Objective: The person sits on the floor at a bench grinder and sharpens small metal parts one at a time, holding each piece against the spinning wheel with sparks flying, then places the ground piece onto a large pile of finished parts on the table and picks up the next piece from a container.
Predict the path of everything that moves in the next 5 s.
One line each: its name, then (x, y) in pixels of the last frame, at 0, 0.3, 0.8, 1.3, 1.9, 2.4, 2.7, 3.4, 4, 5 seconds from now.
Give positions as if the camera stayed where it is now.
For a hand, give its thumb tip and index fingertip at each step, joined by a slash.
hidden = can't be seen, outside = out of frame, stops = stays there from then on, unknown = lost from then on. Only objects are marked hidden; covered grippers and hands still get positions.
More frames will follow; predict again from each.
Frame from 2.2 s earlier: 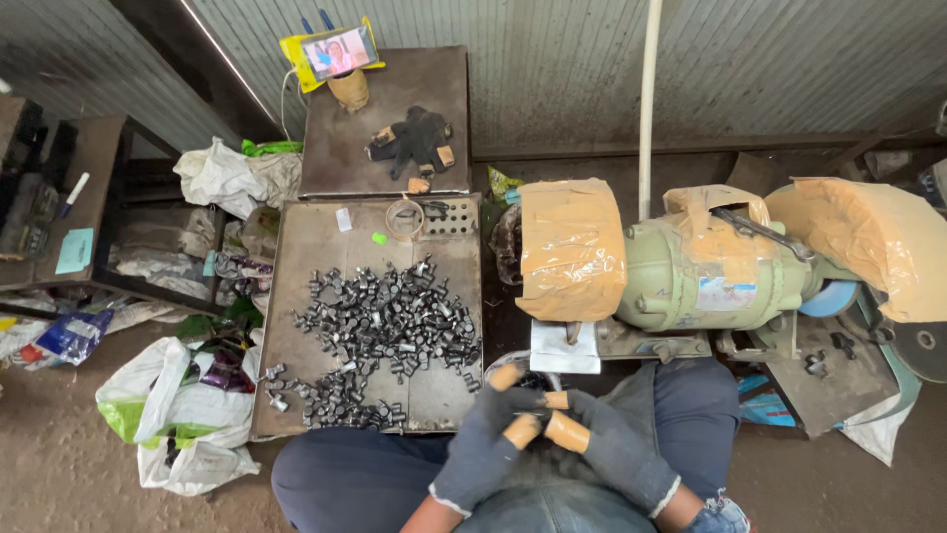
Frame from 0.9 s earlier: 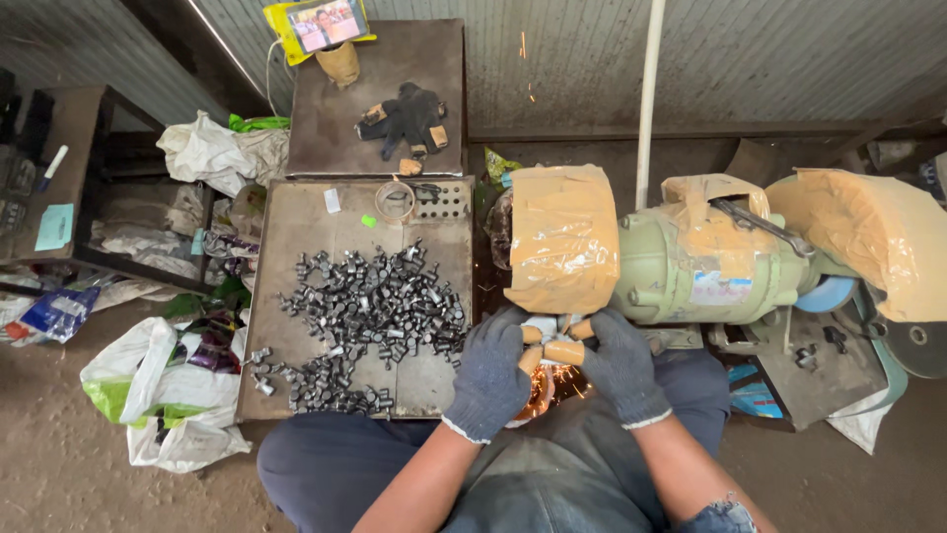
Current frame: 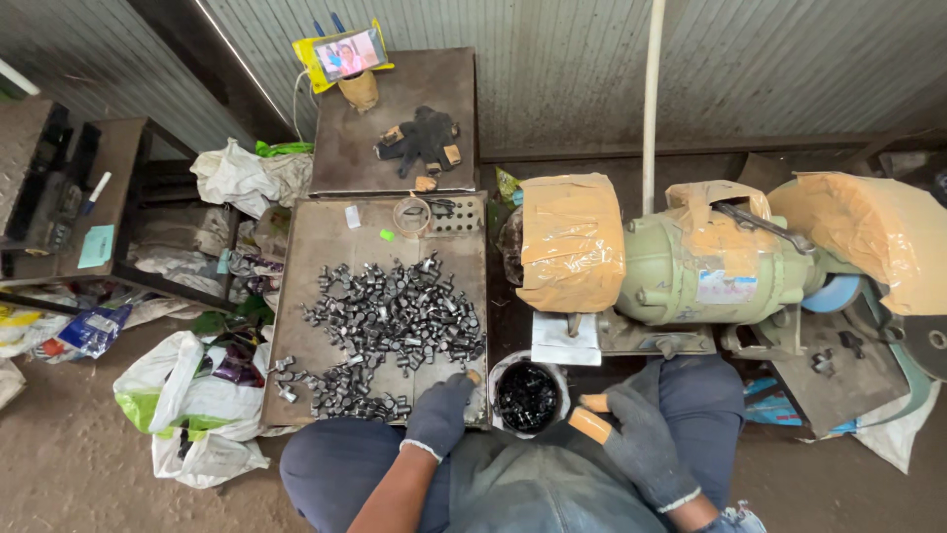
small dark metal part: hidden (545, 410) (567, 350) (576, 331) (573, 329) hidden hidden hidden hidden hidden
small dark metal part: hidden hidden hidden hidden hidden hidden hidden (560, 365) (573, 332) hidden
left hand: (466, 400)/(476, 373) (527, 424)/(529, 379) (547, 359)/(537, 327) (565, 344)/(563, 322) (551, 346)/(544, 329) (522, 391)/(513, 364) (471, 348)/(466, 327) (540, 380)/(540, 355) (559, 347)/(555, 322) (462, 399)/(452, 377)
right hand: (579, 421)/(589, 403) (560, 415)/(531, 395) (586, 376)/(587, 344) (578, 353)/(587, 332) (571, 347)/(585, 329) (601, 397)/(617, 370) (605, 413)/(614, 389) (576, 377)/(577, 353) (573, 352)/(573, 327) (605, 418)/(615, 403)

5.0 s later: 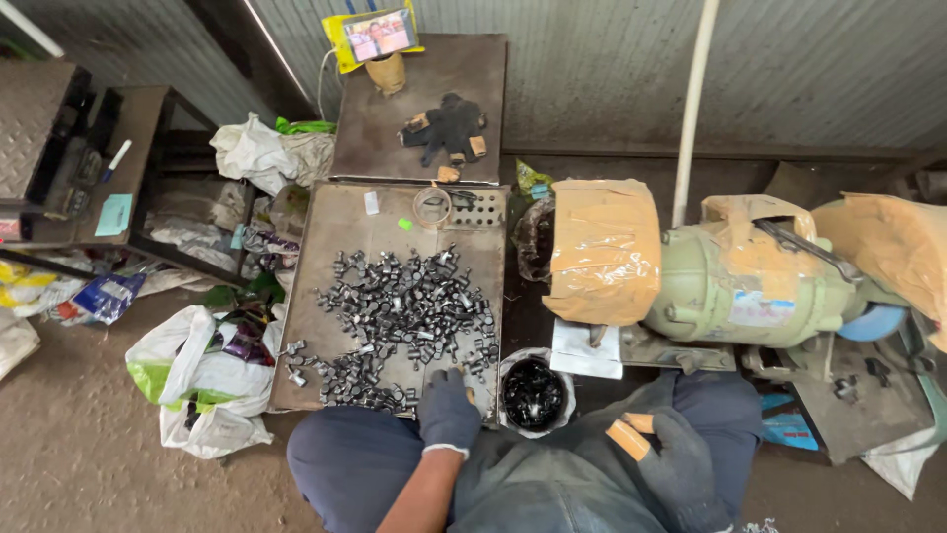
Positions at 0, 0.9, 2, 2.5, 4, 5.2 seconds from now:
left hand: (470, 397)/(461, 374) (584, 356)/(583, 334) (476, 369)/(481, 340) (544, 422)/(554, 399) (523, 408)/(524, 382) (582, 355)/(580, 332)
right hand: (618, 432)/(629, 417) (594, 364)/(601, 342) (623, 429)/(636, 412) (565, 449)/(556, 408) (611, 425)/(627, 409) (592, 363)/(602, 345)

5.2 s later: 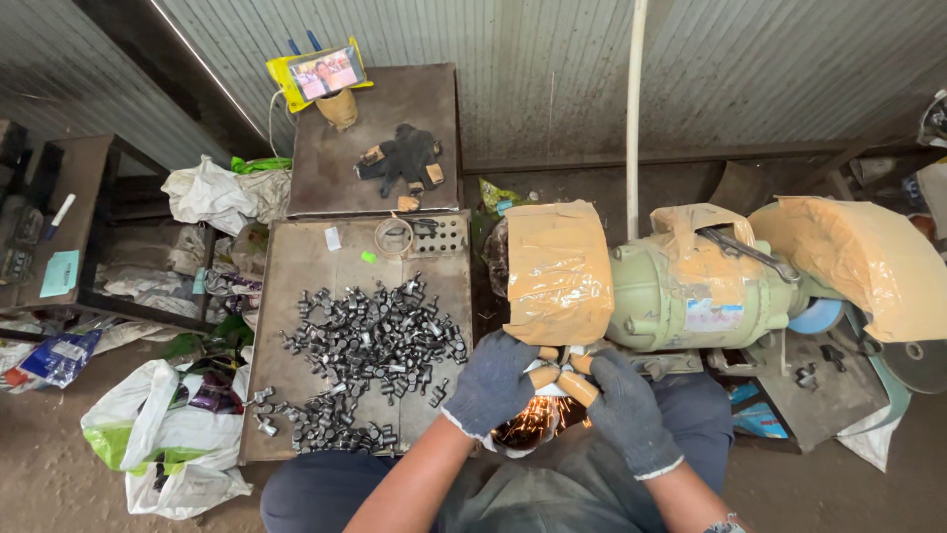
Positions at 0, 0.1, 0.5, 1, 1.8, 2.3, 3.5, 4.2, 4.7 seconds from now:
small dark metal part: (440, 392) (440, 392) (440, 392) (440, 392) (559, 378) (562, 360) hidden hidden hidden
left hand: (553, 375)/(549, 352) (546, 374)/(543, 346) (532, 379)/(531, 362) (495, 427)/(494, 404) (548, 396)/(535, 361) (545, 379)/(543, 358) (470, 378)/(461, 365) (554, 382)/(543, 352) (545, 378)/(540, 359)
right hand: (564, 381)/(573, 362) (563, 383)/(570, 361) (557, 381)/(574, 362) (588, 441)/(602, 422) (578, 400)/(581, 379) (564, 382)/(568, 358) (586, 444)/(596, 425) (582, 387)/(584, 364) (564, 379)/(566, 355)

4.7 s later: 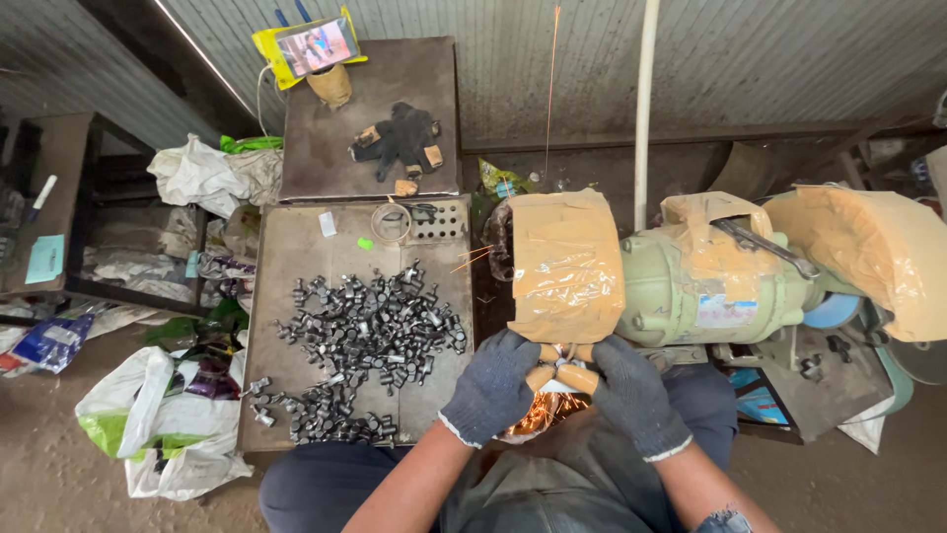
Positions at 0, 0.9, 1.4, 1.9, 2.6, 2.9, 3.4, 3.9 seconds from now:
left hand: (549, 374)/(544, 355) (434, 352)/(415, 327) (419, 391)/(417, 374) (553, 382)/(533, 346) (555, 377)/(550, 352) (545, 372)/(539, 354) (540, 437)/(532, 414) (453, 402)/(454, 387)
right hand: (569, 375)/(571, 350) (600, 446)/(610, 429) (558, 448)/(563, 420) (583, 389)/(586, 369) (569, 380)/(570, 355) (564, 373)/(574, 351) (586, 418)/(603, 394) (577, 442)/(581, 424)

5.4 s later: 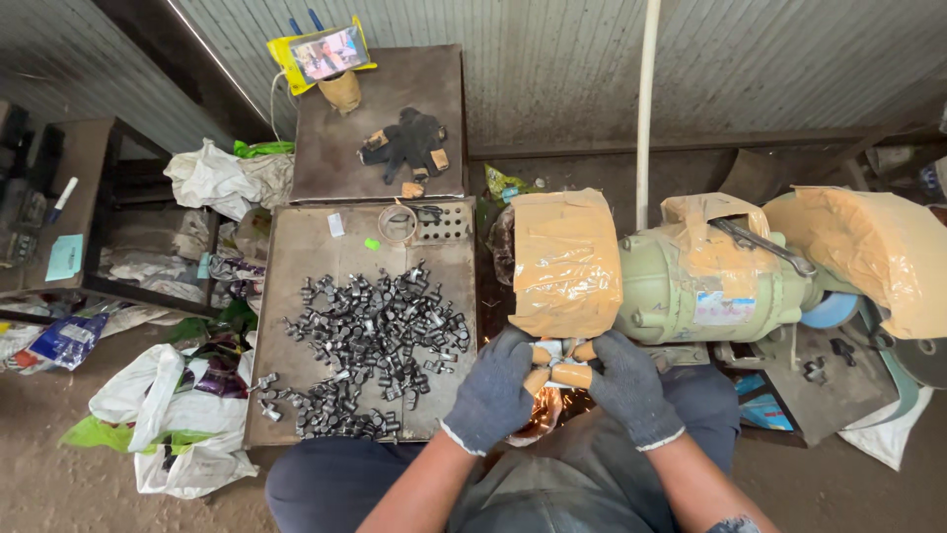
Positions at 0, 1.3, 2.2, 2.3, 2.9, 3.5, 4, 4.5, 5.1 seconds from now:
small dark metal part: hidden (559, 385) (562, 352) (560, 354) hidden hidden hidden hidden hidden
left hand: (541, 374)/(535, 357) (543, 403)/(538, 371) (544, 371)/(542, 351) (542, 373)/(538, 355) (436, 387)/(433, 370) (550, 396)/(543, 365) (553, 371)/(551, 352) (540, 376)/(533, 358) (459, 369)/(458, 355)
right hand: (559, 373)/(576, 353) (573, 405)/(575, 379) (560, 373)/(573, 351) (559, 372)/(574, 352) (597, 436)/(608, 419) (581, 396)/(586, 375) (567, 375)/(572, 349) (564, 368)/(580, 352) (605, 440)/(615, 421)

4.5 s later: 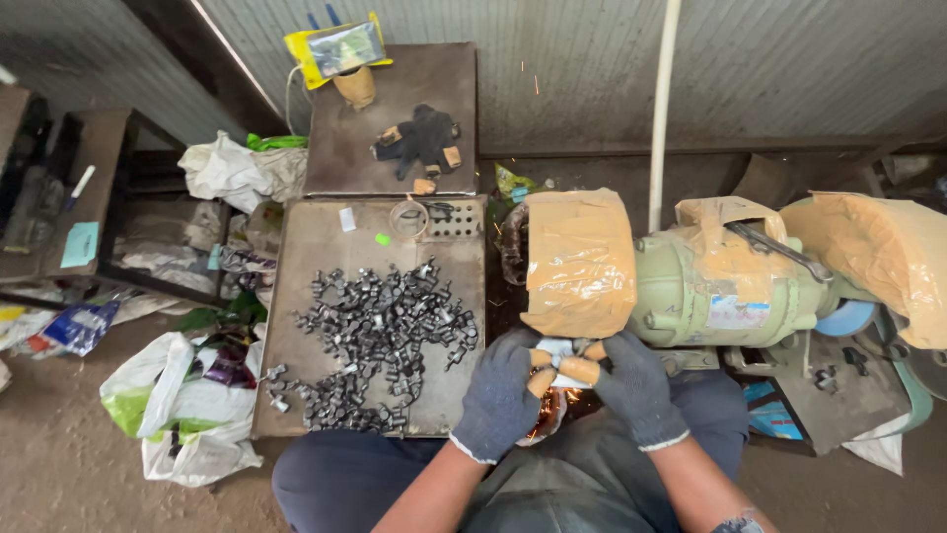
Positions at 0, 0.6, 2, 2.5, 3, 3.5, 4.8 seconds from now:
left hand: (548, 376)/(542, 358) (466, 367)/(465, 353) (552, 367)/(551, 350) (539, 425)/(532, 407) (432, 399)/(428, 378) (560, 379)/(546, 346) (528, 431)/(524, 412)
right hand: (572, 369)/(588, 353) (612, 442)/(622, 424) (570, 371)/(583, 347) (586, 404)/(606, 382) (598, 431)/(606, 414) (594, 390)/(597, 368) (597, 415)/(613, 394)

